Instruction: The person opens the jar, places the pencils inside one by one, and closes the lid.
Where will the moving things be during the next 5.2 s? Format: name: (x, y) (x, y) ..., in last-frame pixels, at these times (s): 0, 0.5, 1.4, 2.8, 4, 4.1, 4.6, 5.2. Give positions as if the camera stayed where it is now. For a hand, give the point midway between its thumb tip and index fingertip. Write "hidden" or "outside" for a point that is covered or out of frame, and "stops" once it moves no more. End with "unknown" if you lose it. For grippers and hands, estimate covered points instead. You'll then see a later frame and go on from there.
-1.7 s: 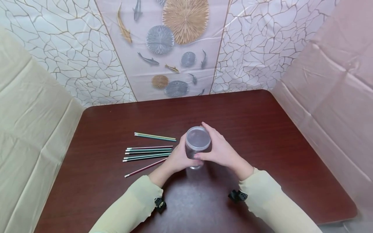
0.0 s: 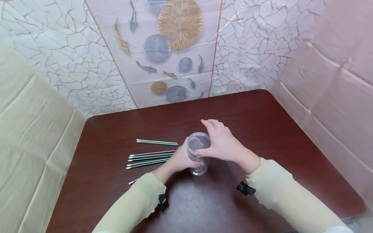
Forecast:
right hand: (201, 136) (198, 145) (199, 142) (202, 143) (201, 143) (203, 143) (200, 142) (200, 141)

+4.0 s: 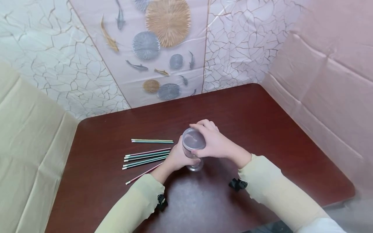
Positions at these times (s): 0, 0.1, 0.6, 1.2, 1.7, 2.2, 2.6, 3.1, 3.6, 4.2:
translucent round jar lid: (194, 139) (195, 140) (192, 138) (192, 138) (192, 138) (207, 124) (219, 131) (221, 140) stops
right hand: (195, 139) (196, 139) (194, 138) (194, 137) (193, 139) (208, 126) (220, 131) (222, 139) (220, 129) (200, 139)

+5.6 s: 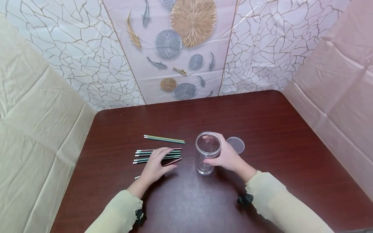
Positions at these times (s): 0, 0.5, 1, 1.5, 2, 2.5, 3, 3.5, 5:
red pencil: (159, 168) (159, 168) (159, 170) (169, 164) (165, 141) (166, 124) (180, 128) (188, 137) (192, 143)
left hand: (179, 158) (176, 162) (176, 165) (180, 158) (168, 132) (160, 116) (176, 123) (186, 130) (185, 134)

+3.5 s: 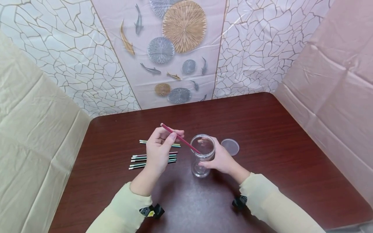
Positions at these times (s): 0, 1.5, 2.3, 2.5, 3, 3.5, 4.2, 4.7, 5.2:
red pencil: (181, 139) (186, 145) (195, 148) (198, 151) (199, 156) stops
left hand: (179, 132) (178, 137) (192, 137) (195, 140) (180, 139) (174, 141) (171, 150) (168, 159) (168, 163)

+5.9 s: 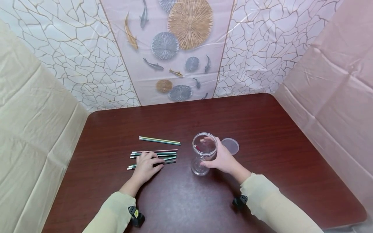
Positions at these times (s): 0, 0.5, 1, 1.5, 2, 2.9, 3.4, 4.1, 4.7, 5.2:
black striped pencil: (152, 163) (157, 164) (164, 158) (169, 151) (170, 137) (167, 128) (175, 125) (189, 136) (192, 144) (196, 149)
left hand: (168, 164) (172, 162) (174, 153) (176, 141) (174, 129) (164, 119) (172, 119) (189, 133) (193, 142) (196, 147)

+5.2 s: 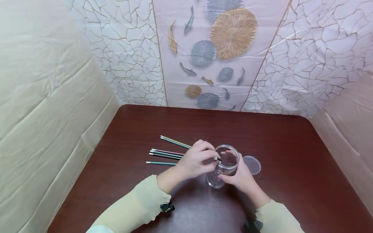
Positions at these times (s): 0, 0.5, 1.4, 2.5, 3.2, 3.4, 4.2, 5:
black striped pencil: (219, 160) (218, 163) (223, 173) stops
green striped pencil: (168, 164) (168, 164) (168, 164) (168, 164) (169, 166) (169, 166) (172, 163) (181, 144)
left hand: (221, 159) (222, 160) (194, 158) (189, 166) (189, 169) (189, 169) (191, 164) (192, 139)

